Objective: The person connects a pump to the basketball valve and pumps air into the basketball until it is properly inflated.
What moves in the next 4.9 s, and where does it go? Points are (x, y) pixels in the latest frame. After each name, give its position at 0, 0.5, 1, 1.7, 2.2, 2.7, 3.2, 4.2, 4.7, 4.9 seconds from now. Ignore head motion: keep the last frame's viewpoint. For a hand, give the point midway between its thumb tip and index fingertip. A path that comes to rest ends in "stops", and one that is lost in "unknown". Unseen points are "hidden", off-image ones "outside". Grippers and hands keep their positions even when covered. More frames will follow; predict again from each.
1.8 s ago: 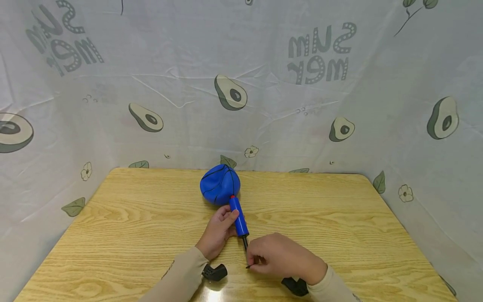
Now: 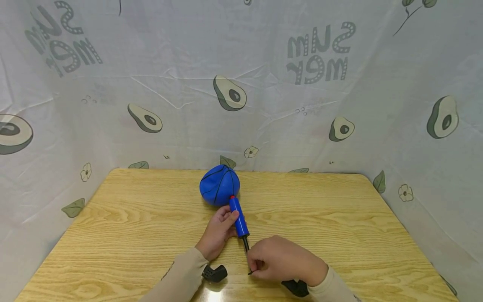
right hand: (259, 274) (257, 274) (254, 250) (257, 266) (256, 272) (253, 249) (255, 262) (254, 253) (255, 256) (257, 263)

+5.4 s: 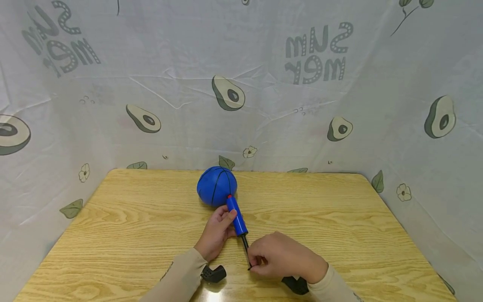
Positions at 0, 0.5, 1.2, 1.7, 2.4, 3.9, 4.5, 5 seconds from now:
right hand: (258, 270) (254, 254) (256, 255) (259, 266) (255, 249) (257, 249) (262, 266) (260, 262)

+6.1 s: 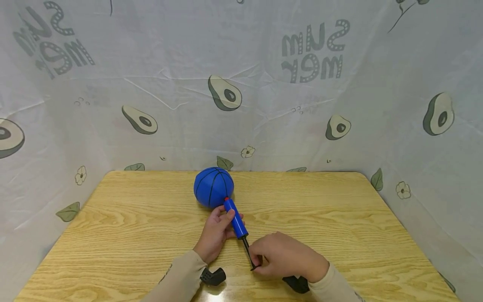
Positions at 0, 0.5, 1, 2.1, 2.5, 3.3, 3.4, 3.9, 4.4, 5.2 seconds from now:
right hand: (262, 269) (256, 261) (254, 252) (255, 258) (254, 256) (256, 268) (254, 263) (253, 254) (258, 271) (255, 252)

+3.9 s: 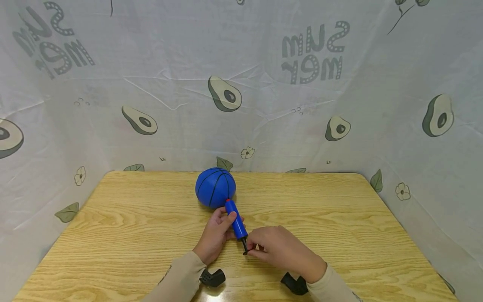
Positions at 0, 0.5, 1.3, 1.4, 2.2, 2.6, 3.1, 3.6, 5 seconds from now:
right hand: (253, 254) (258, 272) (254, 252) (254, 253) (257, 269) (254, 254) (256, 266) (259, 277) (257, 279)

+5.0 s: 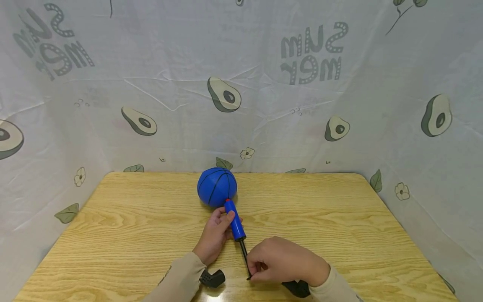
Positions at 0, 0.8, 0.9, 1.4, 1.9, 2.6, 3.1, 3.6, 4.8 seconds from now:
right hand: (257, 279) (253, 256) (254, 259) (258, 282) (257, 267) (256, 270) (256, 280) (252, 257) (251, 261)

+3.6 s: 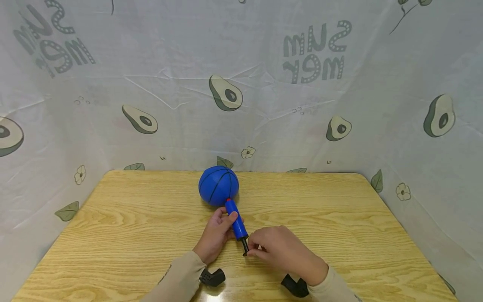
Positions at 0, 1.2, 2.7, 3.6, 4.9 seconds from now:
right hand: (253, 256) (252, 260) (253, 256) (257, 281) (257, 287)

